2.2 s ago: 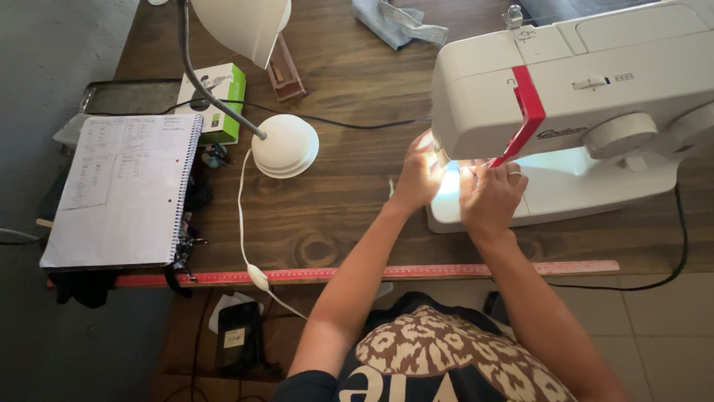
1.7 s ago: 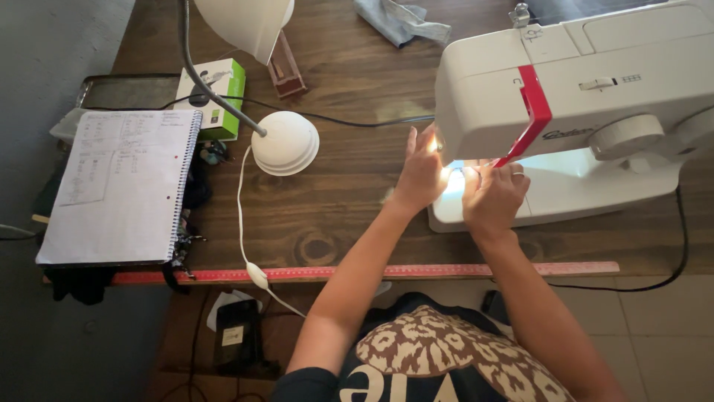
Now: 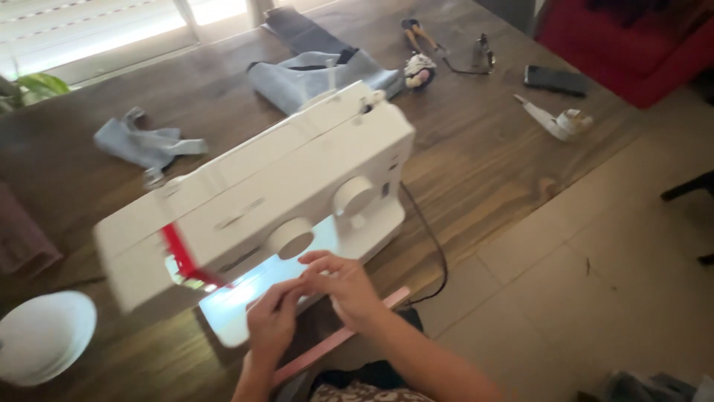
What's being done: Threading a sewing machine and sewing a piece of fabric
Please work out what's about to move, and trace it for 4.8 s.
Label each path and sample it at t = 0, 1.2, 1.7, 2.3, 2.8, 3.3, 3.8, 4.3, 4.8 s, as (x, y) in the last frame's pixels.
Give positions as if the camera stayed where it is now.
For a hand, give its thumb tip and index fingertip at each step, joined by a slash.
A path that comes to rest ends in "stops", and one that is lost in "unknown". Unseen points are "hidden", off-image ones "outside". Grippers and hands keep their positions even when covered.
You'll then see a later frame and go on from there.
silver metal scissors: (548, 121) (548, 121) (548, 121) (453, 267) (360, 335) (312, 359) (339, 358) (474, 197) (435, 202)
coiled white measuring tape: (572, 121) (572, 121) (522, 81) hidden hidden hidden hidden hidden hidden
right hand: (305, 276)/(305, 277) (516, 128)/(517, 125) (528, 105)/(534, 107) (457, 277)/(456, 285) (391, 362)/(373, 343) (333, 376)/(327, 359) (343, 375)/(346, 367) (485, 212)/(485, 204) (386, 276)/(382, 267)

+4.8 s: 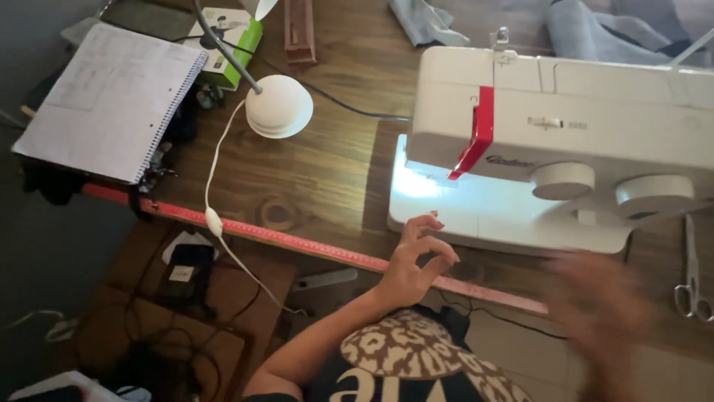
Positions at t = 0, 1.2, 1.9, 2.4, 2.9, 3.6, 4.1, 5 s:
left hand: (451, 259)/(453, 261) (431, 192)/(420, 179) (431, 194)/(428, 180) (425, 186)/(425, 181) (427, 187)/(426, 188) (418, 173)/(415, 160) (426, 172)/(427, 160) (430, 174)/(426, 159)
right hand: (552, 281)/(555, 270) (439, 184)/(444, 183) (437, 190)/(440, 188) (451, 200)/(463, 190) (428, 195)/(432, 184) (438, 186)/(441, 189) (443, 184)/(448, 191) (444, 184)/(448, 191)

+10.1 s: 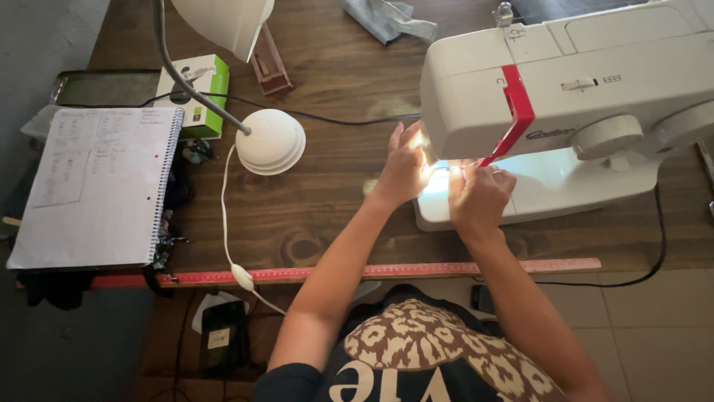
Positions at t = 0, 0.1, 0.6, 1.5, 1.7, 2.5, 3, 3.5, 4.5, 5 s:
left hand: (431, 166)/(430, 154) (432, 168)/(432, 149) (439, 169)/(435, 148) (436, 168)/(436, 154) (436, 167)/(437, 148) (454, 168)/(435, 129) (436, 167)/(433, 154) (442, 169)/(438, 145) (437, 167)/(434, 155) (443, 170)/(441, 145)

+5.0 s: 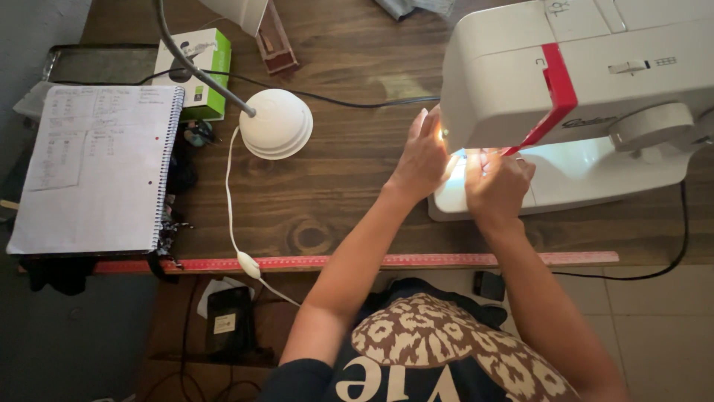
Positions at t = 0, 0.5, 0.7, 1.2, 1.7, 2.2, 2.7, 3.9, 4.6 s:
left hand: (456, 157)/(454, 130) (456, 155)/(455, 130) (456, 155)/(454, 132) (462, 157)/(453, 131) (444, 146)/(448, 138) (446, 145)/(453, 139) (451, 155)/(451, 143) (463, 156)/(456, 131) (475, 236)/(472, 234)

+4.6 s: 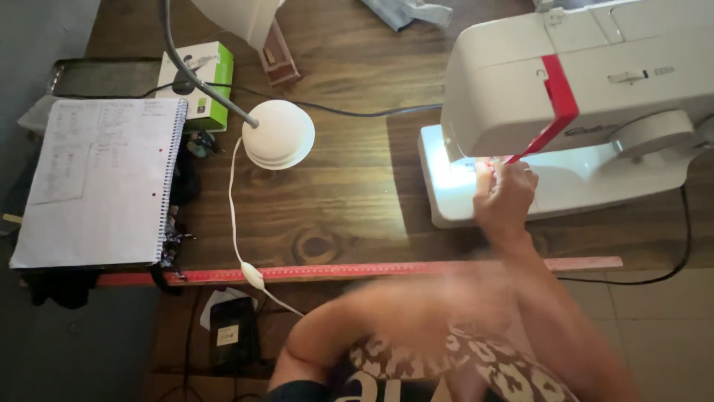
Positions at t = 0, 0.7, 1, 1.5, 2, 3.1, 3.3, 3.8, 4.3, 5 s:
left hand: (477, 245)/(474, 242) (471, 169)/(458, 173) (473, 168)/(455, 177) (437, 152)/(441, 151) (446, 162)/(455, 125) (449, 162)/(450, 165) (449, 161)/(451, 160) (450, 162)/(451, 162) (447, 156)/(451, 140) (448, 156)/(452, 142)
right hand: (488, 169)/(494, 178) (472, 168)/(479, 173) (476, 169)/(481, 174) (485, 170)/(490, 179) stops

